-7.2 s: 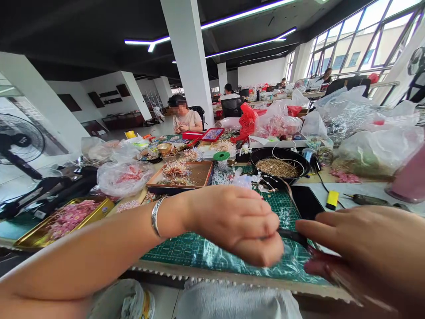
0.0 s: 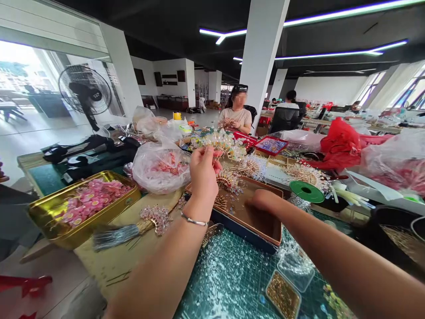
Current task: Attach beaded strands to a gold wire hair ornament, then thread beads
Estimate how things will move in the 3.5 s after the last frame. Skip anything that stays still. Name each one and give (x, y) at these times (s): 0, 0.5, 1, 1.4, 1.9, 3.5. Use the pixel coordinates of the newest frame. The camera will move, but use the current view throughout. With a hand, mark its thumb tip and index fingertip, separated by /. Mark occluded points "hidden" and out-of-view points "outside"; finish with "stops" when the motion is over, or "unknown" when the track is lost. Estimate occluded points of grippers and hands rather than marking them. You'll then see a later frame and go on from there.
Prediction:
beaded gold wire hair ornament: (224, 145) (220, 142) (236, 154) (240, 155) (238, 153) (279, 172)
left hand: (211, 145)/(210, 151) (206, 143)/(206, 148) (222, 151)/(221, 155) (225, 151)/(224, 156) (223, 148)/(222, 154) (247, 166)/(248, 163)

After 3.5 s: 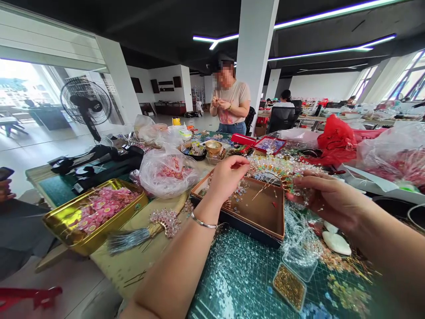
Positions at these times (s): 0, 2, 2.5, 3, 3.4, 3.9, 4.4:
beaded gold wire hair ornament: (278, 170) (263, 202) stops
small zip bag of gold findings: hidden hidden (211, 169) outside outside outside outside
right hand: (292, 179)/(301, 180) (231, 188)/(230, 186) unknown

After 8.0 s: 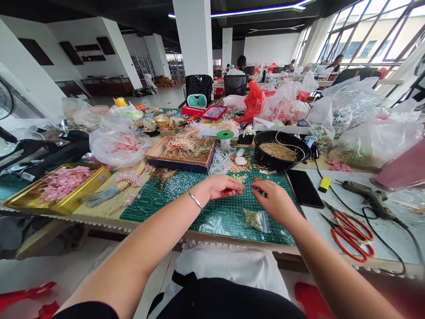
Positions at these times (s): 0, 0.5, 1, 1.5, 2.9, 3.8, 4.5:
left hand: (243, 189)/(244, 190) (227, 181)/(228, 185) (228, 178)/(231, 181) unknown
right hand: (253, 192)/(253, 189) (229, 184)/(232, 183) (241, 179)/(241, 182) (285, 229)/(282, 229) (247, 190)/(251, 189) stops

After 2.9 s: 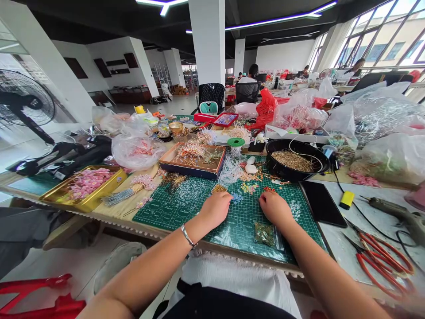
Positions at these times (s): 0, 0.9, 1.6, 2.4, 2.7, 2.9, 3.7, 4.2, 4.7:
left hand: (227, 202)/(234, 199) (243, 206)/(244, 202) (217, 204)/(222, 201) (242, 210)/(236, 204) (242, 210)/(236, 208) (242, 211)/(236, 210) (221, 155)/(217, 154) (218, 160)/(216, 158) (211, 195)/(213, 198)
right hand: (258, 200)/(261, 199) (261, 199)/(265, 198) (261, 199)/(265, 198) (260, 199)/(264, 198) (260, 199)/(264, 199) (260, 198)/(264, 199) (259, 198)/(263, 201) (258, 199)/(262, 201) (231, 204)/(229, 203)

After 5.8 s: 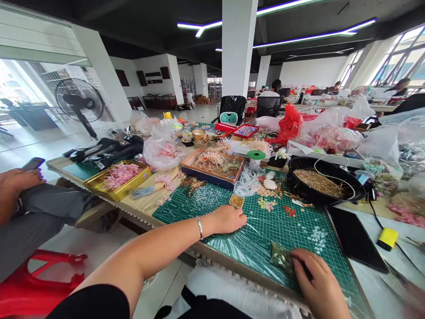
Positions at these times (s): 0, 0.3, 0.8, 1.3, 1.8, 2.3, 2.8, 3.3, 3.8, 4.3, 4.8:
small zip bag of gold findings: (282, 257) (282, 257) (282, 257) (282, 257) (285, 260) (264, 245) (257, 240) (259, 243) (258, 244) (256, 242) (253, 236)
left hand: (244, 225)/(238, 221) (245, 227)/(236, 222) (238, 176)/(233, 180) (238, 165)/(235, 165) (288, 271)/(290, 261) (265, 245)/(261, 237) (253, 235)/(257, 238) (257, 241)/(255, 243) (262, 245)/(255, 243) (254, 240)/(252, 244) (260, 229)/(255, 236)
right hand: (295, 261)/(290, 254) (294, 262)/(291, 256) (291, 261)/(289, 256) (292, 260)/(289, 255) (297, 262)/(302, 275) (261, 228)/(258, 232) (260, 233)/(256, 235) (256, 233)/(257, 238) (257, 236)/(257, 240) (251, 233)/(255, 244) (250, 225)/(253, 230)

